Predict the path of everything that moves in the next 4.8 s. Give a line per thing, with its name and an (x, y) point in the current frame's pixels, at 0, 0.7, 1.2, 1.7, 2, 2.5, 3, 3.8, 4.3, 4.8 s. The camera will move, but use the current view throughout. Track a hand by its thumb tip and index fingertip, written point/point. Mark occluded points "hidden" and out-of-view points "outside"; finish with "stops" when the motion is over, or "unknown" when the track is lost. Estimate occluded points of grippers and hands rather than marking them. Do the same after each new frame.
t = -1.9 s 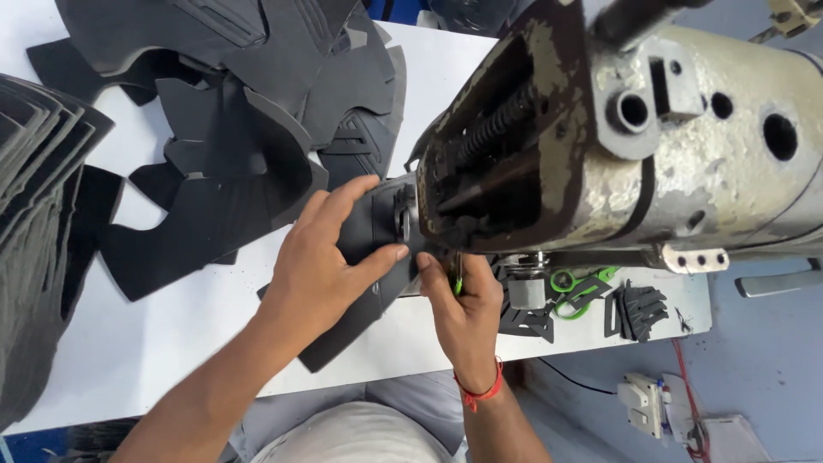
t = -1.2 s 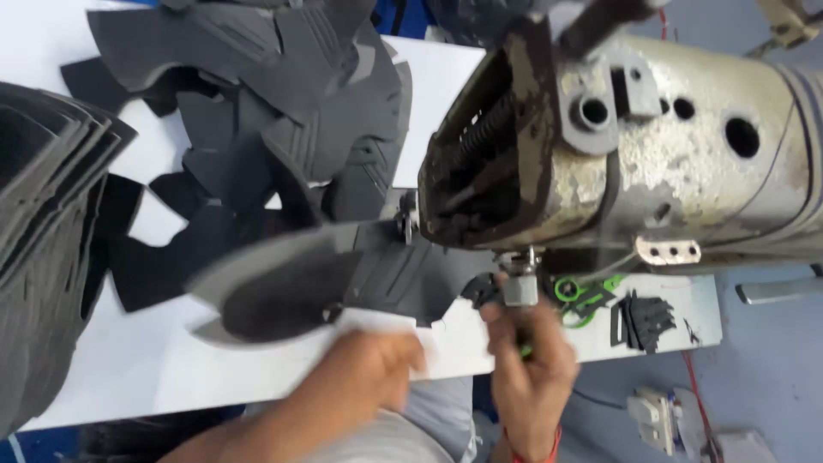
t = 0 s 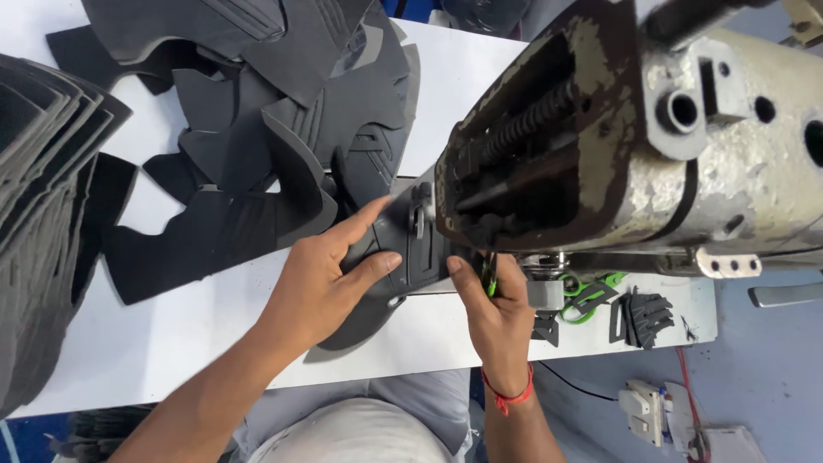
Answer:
green thread snips: (490, 278) hidden hidden (512, 303) (463, 315) (488, 280) (485, 264) hidden hidden hidden
black shoe upper: (392, 257) (374, 234) (418, 195) (425, 251) (402, 264) (396, 252) (392, 220) (396, 147) (400, 177) (400, 177)
pile of black shoe uppers: (238, 135) (238, 135) (238, 135) (238, 135) (238, 135) (238, 135) (238, 135) (238, 135) (238, 135) (210, 92)
left hand: (399, 263)/(384, 202) (399, 194)/(406, 134) (418, 186)/(436, 150) (409, 256)/(403, 236) (400, 240)/(396, 220) (403, 274)/(390, 204) (400, 229)/(396, 163) (390, 172)/(370, 107) (272, 270)/(254, 235) (294, 201)/(284, 168)
right hand: (456, 266)/(464, 253) (482, 253)/(466, 234) (520, 247)/(526, 224) (473, 290)/(481, 284) (427, 310)/(431, 298) (459, 276)/(468, 248) (461, 247)/(458, 246) (534, 208)/(514, 189) (491, 181)/(476, 166) (504, 196)/(496, 181)

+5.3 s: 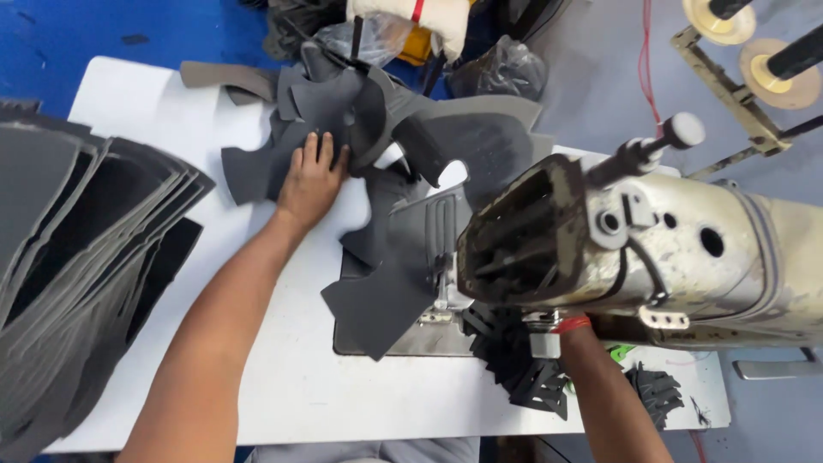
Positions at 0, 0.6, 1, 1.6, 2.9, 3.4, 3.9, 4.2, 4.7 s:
green thread snips: hidden hidden hidden (450, 426) (447, 422) (443, 425) outside (466, 443) outside
black shoe upper: (418, 244) (418, 244) (418, 244) (418, 244) (418, 244) (418, 244) (418, 244) (409, 263) (402, 272)
black shoe upper: (379, 206) (349, 158) (349, 158) (349, 158) hidden hidden hidden hidden hidden
small black slotted patch: hidden hidden hidden hidden (331, 172) (321, 393) (394, 456) (427, 421) (409, 444)
left hand: (338, 167)/(340, 142) (310, 197)/(305, 173) (312, 229)/(323, 218) (348, 187)/(339, 176) (327, 180)/(317, 162) (318, 381)/(321, 357) (393, 420)/(388, 403) (381, 352)/(382, 360) (157, 428)/(161, 427)
right hand: (566, 268)/(563, 257) (540, 266)/(539, 259) (502, 337)/(499, 328) (440, 424)/(446, 405) (437, 418)/(445, 404) (419, 413)/(423, 405) (411, 462)/(409, 453) (438, 441)/(433, 435) (415, 461)/(418, 457)

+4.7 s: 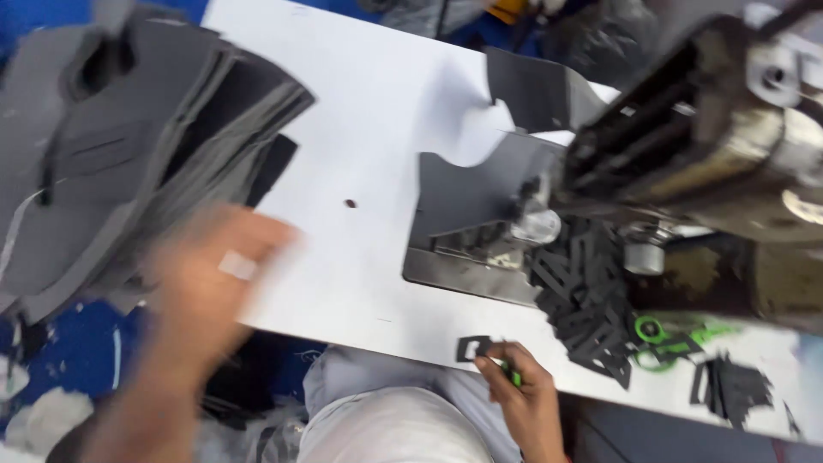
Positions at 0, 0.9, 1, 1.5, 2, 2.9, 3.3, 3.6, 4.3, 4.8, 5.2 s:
green thread snips: (512, 373) (586, 373) (643, 376) outside (552, 377) (575, 368) (565, 371) (550, 371) (544, 368) (539, 347) (541, 300)
black shoe upper: (96, 135) (303, 273) (330, 291) (538, 330) (534, 320) (519, 327) (520, 329) (517, 327) (521, 322) (509, 308) (478, 285)
small black slotted patch: (476, 349) (541, 340) (586, 361) (603, 436) (503, 335) (490, 329) (492, 332) (493, 337) (496, 335) (491, 317) (484, 269)
right hand: (480, 364)/(483, 362) (553, 359)/(561, 352) (606, 364)/(617, 363) (648, 447)/(666, 446) (516, 364)/(525, 350) (540, 359)/(544, 349) (531, 366)/(528, 356) (516, 368)/(513, 354) (512, 365)/(510, 337) (506, 345)/(510, 316) (499, 293)/(506, 264)

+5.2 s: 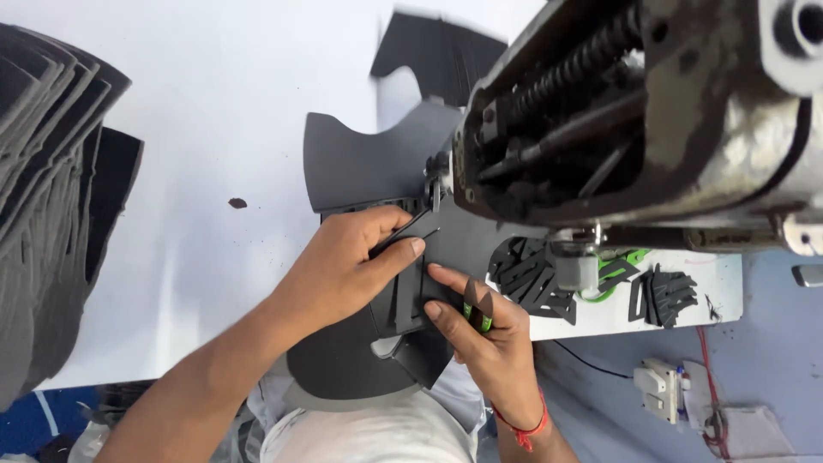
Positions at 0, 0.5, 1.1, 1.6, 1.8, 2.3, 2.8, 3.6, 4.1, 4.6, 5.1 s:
green thread snips: (477, 307) (473, 290) (475, 265) (482, 254) (485, 243) (615, 301) (468, 389) (477, 365) (429, 328) (377, 289) (320, 245)
black shoe upper: (405, 141) (405, 141) (405, 141) (405, 141) (405, 141) (405, 141) (405, 141) (405, 141) (312, 157) (211, 146) (164, 159)
black shoe upper: (405, 302) (392, 281) (401, 260) (403, 247) (405, 238) (410, 204) (407, 211) (412, 221) (412, 221) (357, 233) (312, 252)
small black slotted patch: (408, 283) (399, 262) (405, 234) (409, 208) (412, 189) (388, 163) (382, 151) (391, 174) (391, 174) (370, 194) (368, 201)
left hand: (418, 246)/(404, 254) (412, 219)/(404, 222) (427, 228)/(400, 167) (427, 212)/(399, 134) (426, 211)/(402, 118) (402, 201)/(377, 148) (393, 182)/(381, 139) (253, 72)/(266, 70) (303, 132)/(318, 98) (223, 220)/(215, 151) (214, 258)/(193, 197)
right hand: (430, 310)/(432, 271) (424, 288)/(430, 253) (434, 259)/(454, 245) (438, 247)/(466, 229) (443, 227)/(459, 216) (576, 262)/(602, 251) (434, 384)/(439, 375) (445, 357)/(441, 352) (452, 333)/(415, 332) (337, 250)/(328, 251) (322, 209)/(302, 239)

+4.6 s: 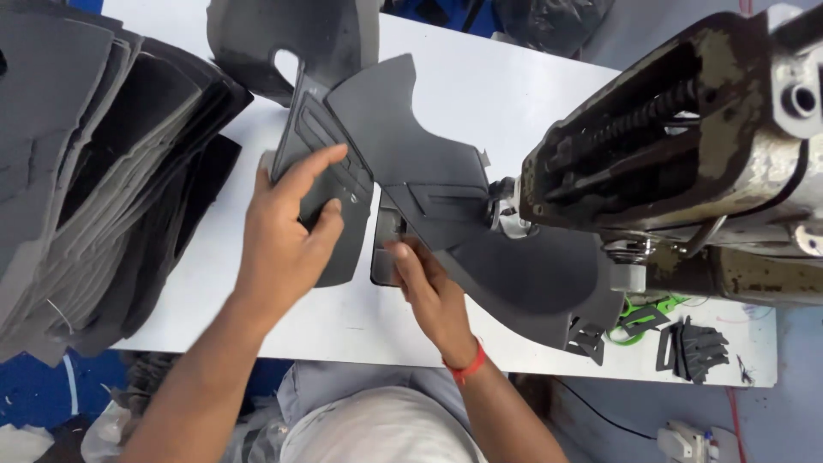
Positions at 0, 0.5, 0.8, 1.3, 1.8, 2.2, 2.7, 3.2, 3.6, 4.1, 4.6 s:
green thread snips: (429, 288) (387, 243) (387, 307) (513, 313) (526, 303) (529, 286) (529, 265) (582, 324) (539, 292) (549, 285) (547, 270)
black shoe upper: (315, 148) (272, 153) (391, 174) hidden hidden hidden hidden hidden hidden hidden hidden
black shoe upper: (450, 225) (445, 224) (541, 279) (477, 241) (486, 250) (484, 235) (495, 205) (447, 247) (489, 239) (491, 251) (484, 235)
small black slotted patch: (447, 202) (448, 207) (454, 212) (466, 222) (478, 233) (480, 218) (488, 188) (478, 247) (499, 246) (501, 246) hidden
left hand: (332, 205)/(343, 150) (327, 232)/(331, 181) (320, 260)/(351, 232) (463, 235)/(447, 162) (477, 270)/(462, 206) (481, 251)/(461, 188) (476, 195)/(465, 144) (488, 340)/(482, 365) (458, 261)/(450, 195) (468, 267)/(456, 206) (480, 222)/(472, 164)
right hand: (401, 249)/(388, 251) (394, 212)/(372, 236) (366, 300)/(377, 299) (488, 286)/(524, 245) (492, 288)/(516, 251) (493, 272)/(514, 238) (507, 245)/(506, 237) (561, 297)/(573, 263) (503, 281)/(517, 245) (520, 274)/(527, 254) (522, 253)/(513, 249)

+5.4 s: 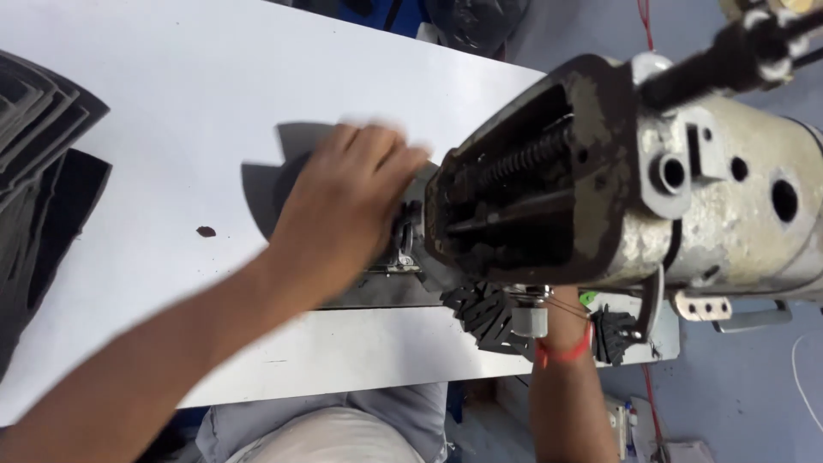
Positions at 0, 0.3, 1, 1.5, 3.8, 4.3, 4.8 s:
green thread snips: hidden hidden (452, 337) (476, 312) hidden (554, 278) (577, 320)
black shoe upper: (386, 219) (406, 224) (387, 292) (389, 284) (374, 213) stops
left hand: (392, 186)/(419, 154) (406, 287)/(390, 251) (386, 254)/(383, 256) (389, 306)/(372, 228) outside unknown
right hand: (496, 257)/(504, 238) (476, 282)/(483, 274) (416, 329)/(427, 295) (442, 307)/(448, 280) (551, 240)/(560, 234) (556, 260)/(560, 249) (566, 307)/(573, 305)

